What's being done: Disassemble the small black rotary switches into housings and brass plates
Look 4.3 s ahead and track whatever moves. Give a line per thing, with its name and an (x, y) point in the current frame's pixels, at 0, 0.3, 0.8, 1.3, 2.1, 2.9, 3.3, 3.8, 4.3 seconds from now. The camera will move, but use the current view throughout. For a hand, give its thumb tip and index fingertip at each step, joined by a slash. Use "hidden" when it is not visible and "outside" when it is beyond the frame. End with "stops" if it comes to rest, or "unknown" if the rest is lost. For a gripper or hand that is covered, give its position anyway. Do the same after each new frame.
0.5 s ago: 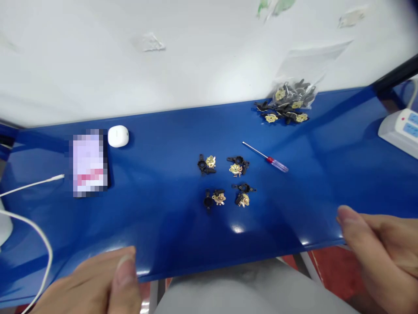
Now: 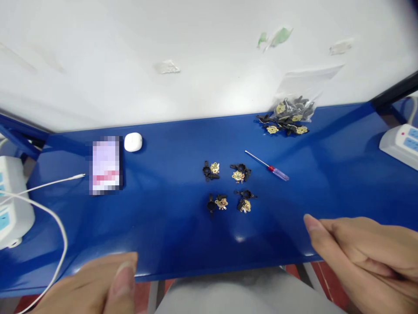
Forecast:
right hand: (307, 226)/(390, 288) (298, 220)/(362, 267) (281, 192)/(316, 218) (274, 191)/(298, 215) (269, 190)/(292, 212) (264, 189)/(261, 184) (251, 163)/(244, 160) (247, 189)/(244, 188) (246, 197)/(244, 193)

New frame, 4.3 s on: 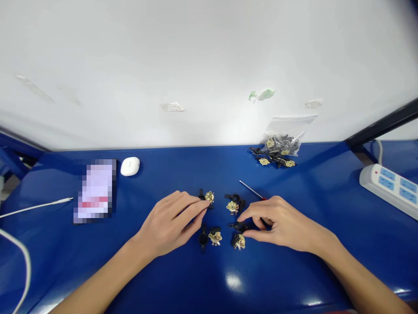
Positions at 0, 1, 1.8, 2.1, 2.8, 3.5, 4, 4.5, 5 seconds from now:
small black switch rotor piece: (235, 240) (235, 240) (235, 240) (236, 248) (217, 220) (216, 220) (216, 220) (217, 221) (224, 241)
left hand: (201, 209)/(210, 205) (204, 213)/(214, 208) (203, 212)/(214, 209) (230, 250)/(237, 230) (220, 227)/(224, 217) (220, 227)/(224, 219) (219, 227)/(223, 219) (221, 228)/(223, 220) (228, 247)/(224, 237)
right hand: (242, 232)/(240, 226) (243, 235)/(241, 223) (238, 242)/(236, 239) (240, 251)/(236, 241) (243, 236)/(243, 239) (237, 245)/(238, 246) (241, 242)/(239, 249) (242, 243)/(241, 247) (245, 238)/(243, 234)

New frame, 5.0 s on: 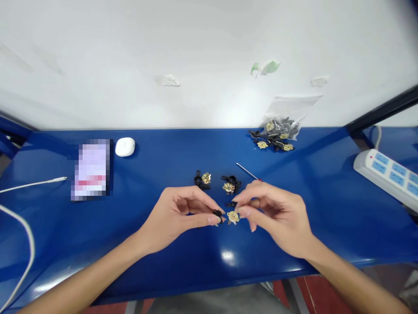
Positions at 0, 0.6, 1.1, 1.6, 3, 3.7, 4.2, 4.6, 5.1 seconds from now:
small black switch rotor piece: (218, 215) (221, 215) (223, 219) (221, 238) (232, 233) (232, 234) (235, 244) (238, 262) (227, 245)
left hand: (222, 221)/(218, 212) (221, 222)/(222, 211) (229, 224)/(224, 210) (223, 236)/(219, 232) (232, 240)/(229, 235) (234, 242)/(229, 238) (237, 252)/(230, 242) (247, 271)/(233, 264) (232, 250)/(227, 242)
right hand: (238, 213)/(237, 208) (233, 219)/(229, 219) (231, 219)/(225, 221) (253, 228)/(241, 216) (244, 233)/(243, 239) (238, 235)/(238, 241) (236, 244)/(240, 246) (238, 260)/(242, 258) (246, 222)/(242, 221)

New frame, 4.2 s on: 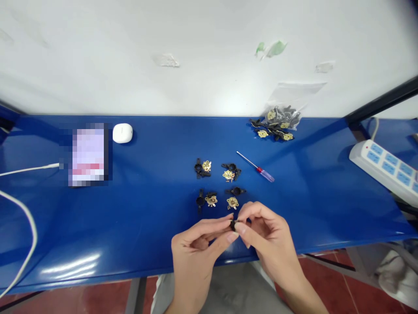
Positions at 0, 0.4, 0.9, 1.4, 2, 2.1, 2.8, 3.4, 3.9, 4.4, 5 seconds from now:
small black switch rotor piece: (234, 225) (237, 240) (226, 226) (224, 224) (224, 226) (224, 226) (223, 227) stops
left hand: (236, 232)/(230, 223) (246, 247)/(233, 242) (231, 230)/(227, 223) (226, 230)/(229, 218) (223, 230)/(229, 223) (223, 230)/(228, 223) (222, 230)/(228, 222) (218, 230)/(223, 222) stops
right hand: (235, 225)/(239, 227) (237, 238)/(240, 237) (245, 206)/(241, 205) (239, 205)/(234, 204) (239, 205)/(233, 205) (239, 205)/(233, 205) (239, 203)/(234, 206) (236, 204)/(232, 207) (243, 205)/(238, 203) (238, 209)/(236, 201) (240, 208)/(234, 202)

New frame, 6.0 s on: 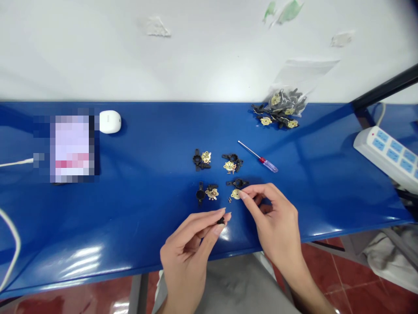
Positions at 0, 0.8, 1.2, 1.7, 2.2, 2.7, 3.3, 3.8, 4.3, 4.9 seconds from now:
small black switch rotor piece: (221, 221) (222, 220) (230, 228) (231, 226) (231, 226) (232, 223) (242, 230) (261, 261) (257, 261) (238, 232)
left hand: (221, 224)/(226, 215) (221, 223)/(225, 214) (230, 228)/(230, 221) (229, 229)/(228, 225) (230, 229)/(229, 223) (230, 225)/(233, 219) (242, 231)/(246, 225) (267, 283)/(289, 282) (262, 288)/(273, 269) (246, 252)/(240, 226)
right hand: (243, 192)/(241, 196) (259, 196)/(265, 210) (256, 215)/(254, 227) (235, 209)/(234, 219) (231, 211)/(229, 224) (238, 218)/(228, 214) (243, 225)/(236, 218) (266, 262)/(261, 255) (264, 260)/(259, 254) (242, 229)/(236, 230)

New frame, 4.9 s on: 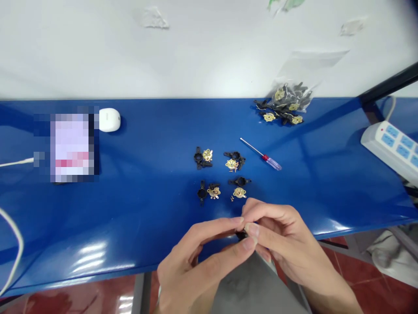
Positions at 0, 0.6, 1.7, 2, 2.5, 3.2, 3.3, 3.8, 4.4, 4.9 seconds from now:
small black switch rotor piece: (242, 233) (235, 225) hidden hidden hidden hidden hidden hidden (238, 213) (241, 207)
left hand: (250, 254)/(244, 226) (234, 244)/(253, 237) (224, 235)/(243, 227) (228, 237)/(244, 226) (225, 230)/(240, 219) (229, 223)/(244, 214) (230, 222)/(246, 214) (234, 227)/(253, 218) (229, 218)/(235, 192) (235, 217)/(249, 194)
right hand: (245, 230)/(239, 230) (245, 243)/(233, 220) (234, 247)/(228, 224) (237, 248)/(232, 226) (238, 245)/(227, 218) (236, 233)/(226, 211) (238, 232)/(227, 211) (242, 235)/(234, 214) (240, 219)/(231, 212) (242, 213)/(231, 207)

